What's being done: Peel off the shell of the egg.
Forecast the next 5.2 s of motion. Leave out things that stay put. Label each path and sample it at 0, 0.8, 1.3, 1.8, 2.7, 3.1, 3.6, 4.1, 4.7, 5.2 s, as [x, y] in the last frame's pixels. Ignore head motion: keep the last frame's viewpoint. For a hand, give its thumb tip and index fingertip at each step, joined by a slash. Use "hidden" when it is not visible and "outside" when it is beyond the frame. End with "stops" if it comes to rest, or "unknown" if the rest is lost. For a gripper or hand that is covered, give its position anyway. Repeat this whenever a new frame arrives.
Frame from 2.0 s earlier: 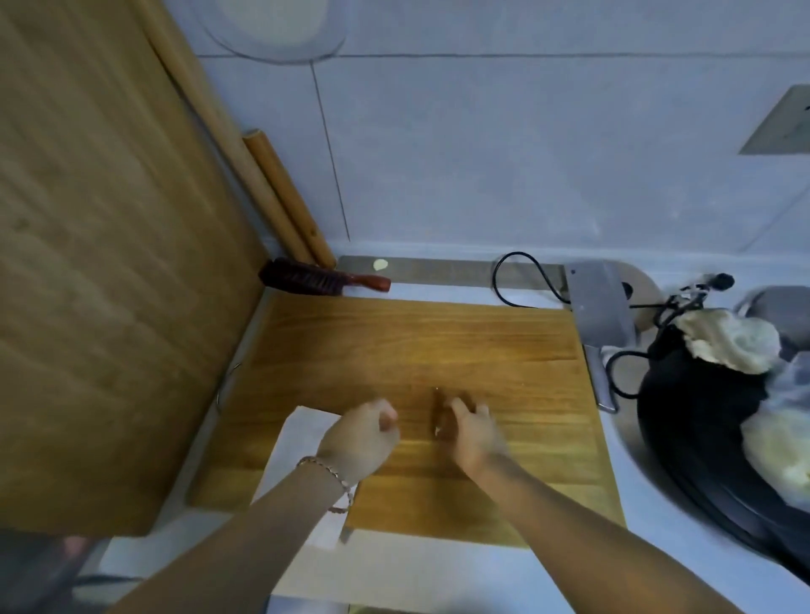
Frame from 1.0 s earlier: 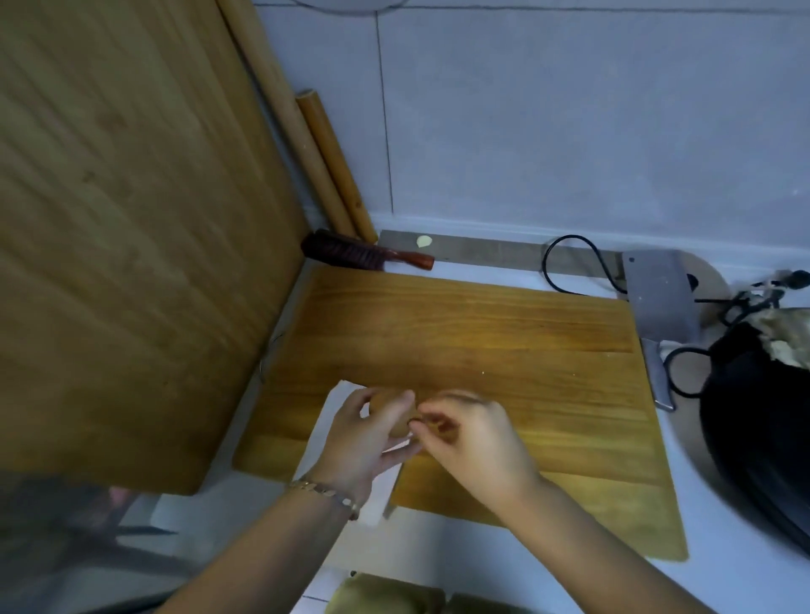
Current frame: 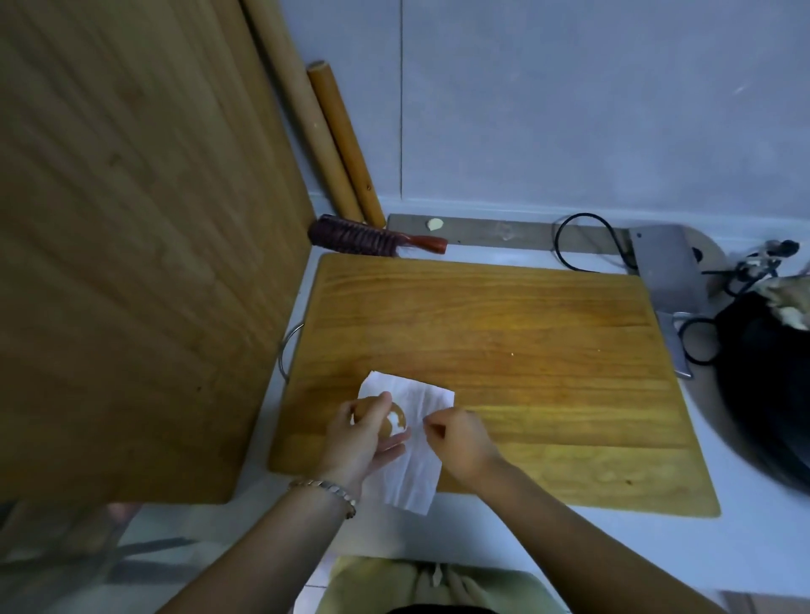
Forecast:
boiled egg: [381, 419] [390, 409] [375, 423] [387, 420] [375, 414] [382, 416] [385, 433] [390, 433] [378, 430] [396, 436]
left hand: [391, 389]/[380, 394] [410, 391]/[395, 387] [372, 394]/[376, 402] [397, 395]/[397, 399] [359, 388]/[386, 406] [372, 387]/[385, 394] [371, 392]/[389, 401] [383, 391]/[399, 409] [370, 403]/[373, 402] [394, 407]/[388, 405]
right hand: [433, 430]/[437, 451] [417, 413]/[410, 426] [415, 408]/[402, 414] [406, 418]/[408, 431] [393, 413]/[387, 409] [409, 404]/[399, 408] [392, 419]/[380, 411] [409, 450]/[407, 441] [407, 414]/[398, 428] [408, 419]/[402, 426]

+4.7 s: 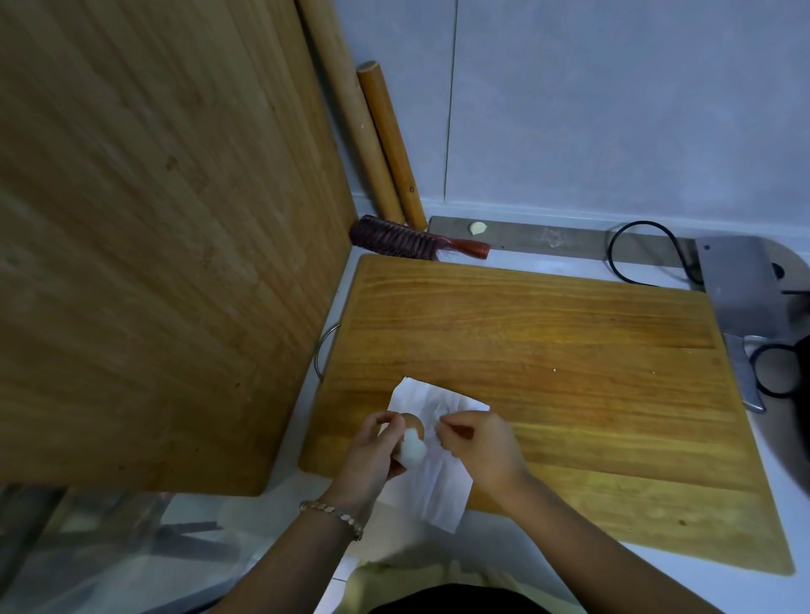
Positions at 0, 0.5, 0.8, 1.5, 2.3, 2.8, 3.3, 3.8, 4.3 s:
boiled egg: [409, 441] [427, 448] [424, 449] [407, 444] [408, 437] [412, 449] [420, 455] [399, 441] [416, 449]
left hand: [401, 412]/[405, 412] [426, 418]/[420, 415] [419, 421]/[413, 416] [399, 422]/[408, 417] [406, 410]/[412, 409] [416, 422]/[421, 419] [426, 425]/[428, 427] [400, 418]/[410, 421] [413, 418]/[421, 417]
right hand: [439, 426]/[429, 441] [440, 432]/[433, 438] [436, 431]/[434, 442] [453, 422]/[443, 428] [457, 424]/[449, 441] [416, 434]/[411, 415] [432, 422]/[426, 419] [450, 426]/[436, 418] [429, 433]/[419, 433]

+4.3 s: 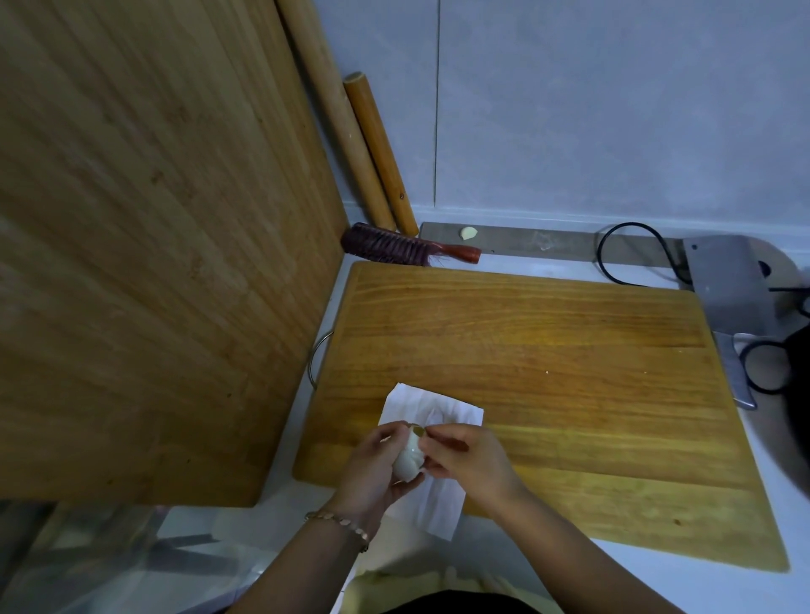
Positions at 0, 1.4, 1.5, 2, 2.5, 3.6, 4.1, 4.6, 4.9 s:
boiled egg: [409, 454] [419, 444] [420, 446] [419, 442] [409, 440] [416, 438] [413, 438] [424, 436] [415, 440]
left hand: [406, 424]/[413, 423] [424, 442]/[424, 418] [426, 445]/[426, 420] [429, 447]/[422, 418] [430, 450]/[423, 422] [435, 452]/[427, 416] [436, 458]/[425, 423] [444, 456]/[438, 420] [434, 455]/[427, 419]
right hand: [421, 439]/[412, 439] [428, 447]/[415, 421] [428, 445]/[416, 423] [448, 425]/[436, 426] [436, 427]/[425, 425] [459, 412]/[449, 430] [420, 443]/[411, 419] [442, 423]/[438, 435] [446, 417]/[437, 430]

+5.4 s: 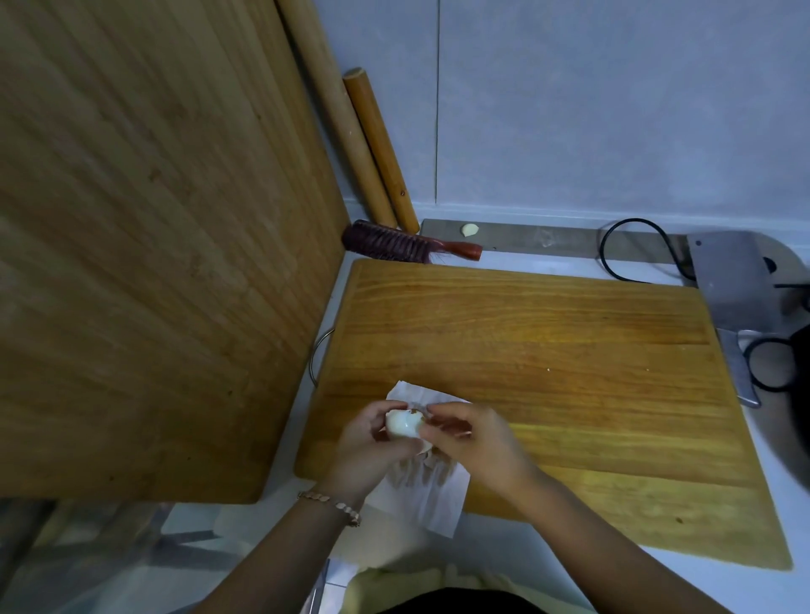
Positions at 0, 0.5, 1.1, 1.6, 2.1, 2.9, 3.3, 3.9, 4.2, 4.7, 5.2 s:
left hand: [425, 444]/[415, 405] [433, 443]/[425, 407] [429, 421]/[423, 412] [408, 416]/[405, 421] [412, 415]/[415, 422] [406, 414]/[405, 422] [416, 415]/[418, 421] [405, 417]/[396, 409] [415, 418]/[398, 409] [423, 421]/[415, 412] [412, 419]/[418, 412]
right hand: [420, 428]/[415, 415] [435, 416]/[432, 443] [432, 416]/[428, 431] [428, 444]/[423, 446] [422, 439]/[411, 430] [433, 430]/[424, 425] [431, 431]/[415, 420] [444, 428]/[428, 411] [415, 434]/[409, 417] [428, 423]/[417, 421] [443, 413]/[441, 411]

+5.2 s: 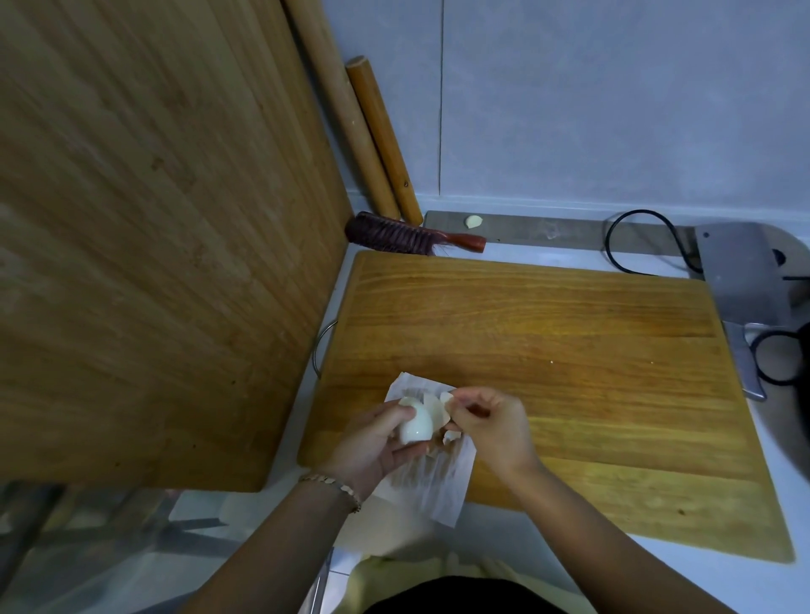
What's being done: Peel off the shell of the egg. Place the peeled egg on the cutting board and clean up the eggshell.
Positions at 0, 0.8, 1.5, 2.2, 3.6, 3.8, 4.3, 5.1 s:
boiled egg: [413, 422] [389, 406] [399, 407] [427, 400] [463, 407] [513, 399] [539, 405] [542, 408]
white paper towel: [430, 458] [430, 458] [430, 458] [430, 458] [430, 458] [430, 458] [430, 458] [429, 436]
left hand: [415, 410]/[421, 403] [386, 388]/[409, 398] [390, 396]/[411, 403] [425, 386]/[439, 396] [483, 436]/[472, 385] [510, 431]/[499, 376] [470, 389]/[476, 378] [401, 445]/[396, 464]
right hand: [446, 404]/[444, 402] [412, 434]/[410, 419] [427, 412]/[419, 392] [435, 399]/[436, 383] [441, 411]/[449, 396] [490, 409]/[500, 382] [532, 415]/[534, 382] [443, 471]/[441, 463]

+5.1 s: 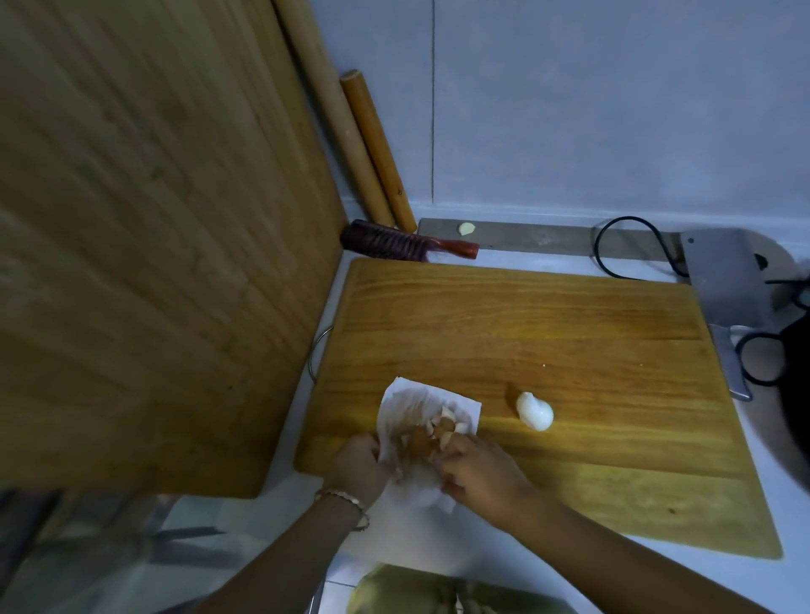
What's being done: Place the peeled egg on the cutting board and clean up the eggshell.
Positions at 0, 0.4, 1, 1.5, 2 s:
white paper towel: [424, 438] [428, 408] [424, 404] [434, 438] [434, 457]
left hand: [397, 449]/[392, 468] [409, 403]/[406, 402] [428, 415]/[437, 425] [431, 449]/[442, 423] [421, 447]/[436, 440]
right hand: [439, 474]/[436, 466] [449, 415]/[457, 406] [419, 428]/[420, 417] [432, 433]/[431, 433] [442, 447]/[435, 462]

